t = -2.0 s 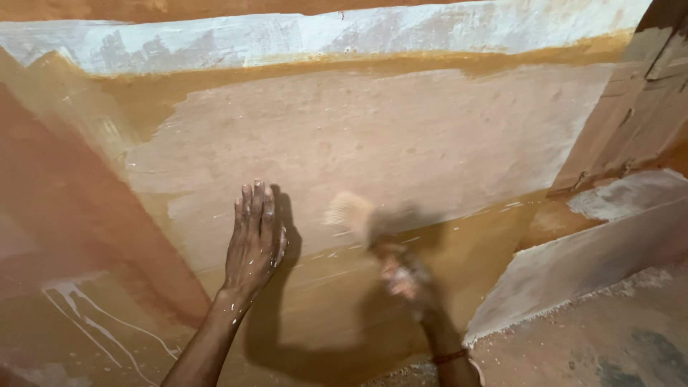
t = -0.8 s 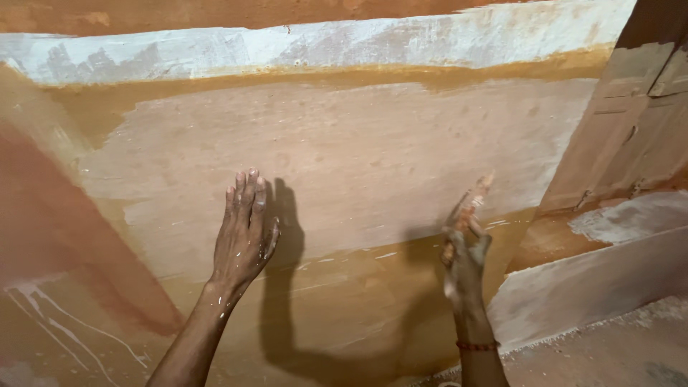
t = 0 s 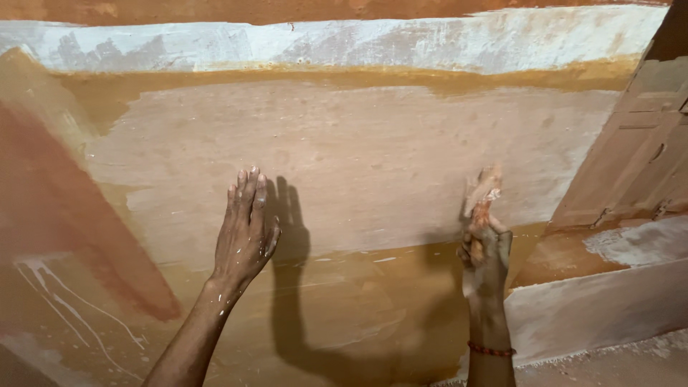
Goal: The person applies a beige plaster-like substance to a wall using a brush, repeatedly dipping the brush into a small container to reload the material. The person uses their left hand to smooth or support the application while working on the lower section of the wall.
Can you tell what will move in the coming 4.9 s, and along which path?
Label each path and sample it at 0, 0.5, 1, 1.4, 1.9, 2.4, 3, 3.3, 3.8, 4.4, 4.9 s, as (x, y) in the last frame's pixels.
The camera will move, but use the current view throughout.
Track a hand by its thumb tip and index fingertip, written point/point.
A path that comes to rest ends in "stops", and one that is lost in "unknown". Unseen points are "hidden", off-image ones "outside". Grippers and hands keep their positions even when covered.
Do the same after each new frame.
paintbrush with orange handle: (482, 211) (343, 204) (543, 170) (369, 201) (528, 200) (393, 242) (438, 242) (437, 238) (504, 244) (574, 249) (468, 262)
left hand: (273, 221)/(261, 176) (282, 208)/(276, 168) (303, 216)/(291, 166) (314, 216)/(325, 176) (329, 226)/(325, 180) (319, 209)/(325, 165) (312, 215)/(323, 171) (346, 209)/(356, 166) (341, 211)/(352, 167) (379, 210)/(387, 166) (384, 211)/(391, 165)
right hand: (477, 228)/(484, 219) (376, 232)/(363, 213) (531, 186)/(539, 173) (392, 243)/(380, 212) (519, 220)/(523, 211) (423, 274)/(414, 263) (447, 271)/(443, 261) (453, 271)/(450, 248) (497, 265)/(502, 251) (565, 268)/(570, 267) (468, 293)/(469, 273)

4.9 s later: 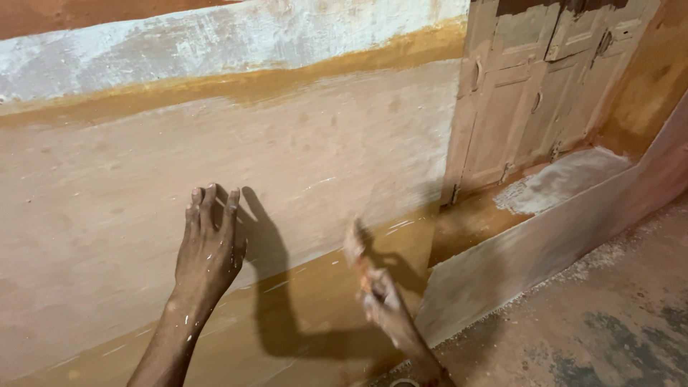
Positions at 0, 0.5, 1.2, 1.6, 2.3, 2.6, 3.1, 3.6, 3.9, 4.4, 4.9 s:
paintbrush with orange handle: (361, 263) (459, 232) (396, 211) (462, 176) (484, 149) (417, 145) (448, 153) (354, 210) (384, 204) (414, 203) (431, 216)
left hand: (242, 240)/(232, 189) (250, 227)/(241, 180) (255, 207)/(244, 159) (259, 219)/(247, 165) (228, 198)/(229, 145) (232, 201)/(231, 144) (233, 208)/(230, 149) (233, 204)/(235, 149) (252, 226)/(251, 168) (252, 226)/(255, 172) (257, 238)/(265, 181)
right hand: (365, 297)/(365, 275) (462, 256)/(465, 242) (427, 234)/(414, 216) (454, 207)/(460, 185) (488, 172)/(491, 158) (428, 169)/(424, 154) (459, 180)/(460, 167) (375, 241)/(369, 215) (411, 230)/(400, 212) (424, 231)/(421, 216) (450, 242)/(444, 227)

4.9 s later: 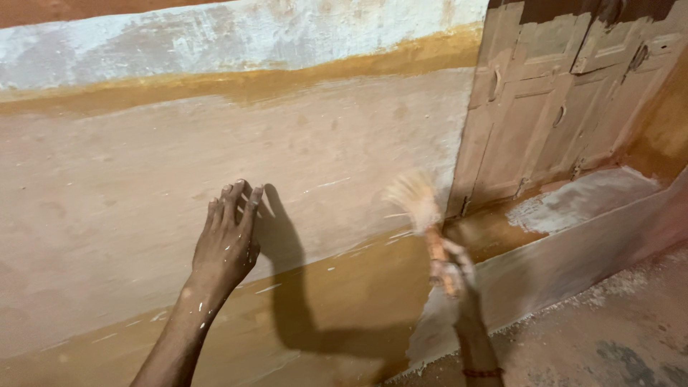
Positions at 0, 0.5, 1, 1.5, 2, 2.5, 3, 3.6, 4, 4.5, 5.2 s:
paintbrush with orange handle: (431, 229) (389, 250) (455, 253) (387, 269) (465, 259) (353, 286) (480, 229) (439, 224) (430, 201) (493, 176) (377, 188)
left hand: (247, 239)/(258, 182) (255, 235)/(261, 184) (267, 235)/(268, 186) (271, 235)/(269, 186) (266, 237)/(262, 187) (271, 233)/(266, 183) (255, 227)/(252, 179) (242, 211)/(237, 158) (250, 213)/(250, 158) (247, 200)/(247, 144) (235, 188)/(240, 142)
right hand: (448, 258)/(444, 241) (384, 277)/(388, 260) (458, 277)/(461, 254) (389, 292)/(381, 283) (466, 286)/(469, 273) (377, 319)/(367, 288) (472, 252)/(480, 235) (457, 259)/(457, 242) (445, 218)/(440, 203) (513, 203)/(516, 189) (403, 235)/(400, 209)

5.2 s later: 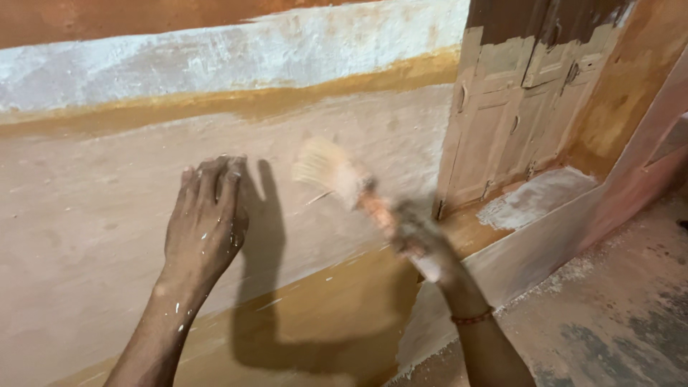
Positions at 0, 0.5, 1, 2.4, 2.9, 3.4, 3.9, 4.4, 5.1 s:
paintbrush with orange handle: (365, 199) (396, 198) (408, 226) (288, 327) (378, 255) (388, 256) (271, 311) (389, 239) (408, 229)
left hand: (231, 207)/(236, 161) (217, 217)/(232, 168) (212, 249)/(205, 191) (214, 266)/(200, 210) (195, 275)/(179, 217) (166, 276)/(146, 216) (176, 268)/(154, 213) (166, 279)/(149, 223) (169, 273)/(147, 220)
right hand: (394, 242)/(388, 218) (408, 234)/(405, 198) (428, 254)/(426, 235) (317, 358)/(313, 331) (383, 283)/(388, 267) (391, 283)/(398, 262) (310, 329)/(305, 304) (385, 270)/(393, 253) (406, 265)/(419, 243)

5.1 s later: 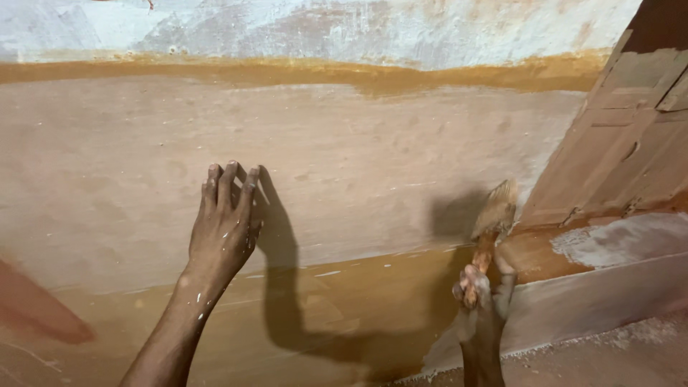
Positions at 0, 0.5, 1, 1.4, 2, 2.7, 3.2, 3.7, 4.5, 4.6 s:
paintbrush with orange handle: (487, 239) (316, 256) (356, 235) (347, 218) (172, 252) (349, 248) (392, 263) (272, 303) (333, 309) (265, 332)
left hand: (258, 222)/(251, 170) (228, 201)/(227, 148) (192, 196)/(183, 143) (141, 191)/(120, 132) (108, 205)/(59, 178) (171, 224)/(158, 172) (205, 245)/(202, 192) (202, 243)/(204, 195) (206, 263)/(196, 200) (203, 258)/(184, 201)
right hand: (477, 274)/(495, 255) (350, 299)/(352, 265) (352, 271)/(369, 239) (376, 263)/(377, 242) (210, 307)/(213, 256) (358, 288)/(370, 268) (397, 316)/(412, 293) (292, 354)/(295, 323) (325, 355)/(339, 322) (286, 381)/(298, 340)

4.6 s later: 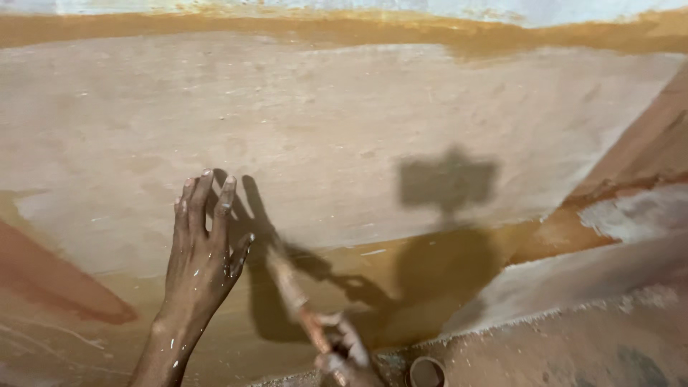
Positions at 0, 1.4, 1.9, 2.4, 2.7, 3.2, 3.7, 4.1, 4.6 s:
paintbrush with orange handle: (301, 309) (369, 283) (175, 311) (413, 246) (243, 245) (391, 226) (131, 249) (326, 181) (86, 244)
left hand: (246, 240)/(228, 180) (129, 233)/(97, 174) (67, 223)/(36, 169) (105, 233)/(74, 167) (71, 216)/(30, 155) (98, 205)/(71, 145) outside (30, 207)/outside outside
right hand: (327, 356)/(333, 316) (369, 329)/(383, 295) (214, 359)/(219, 313) (401, 286)/(424, 261) (253, 312)/(263, 267) (387, 282)/(408, 247) (173, 318)/(176, 261) (334, 241)/(351, 208) (119, 315)/(145, 258)

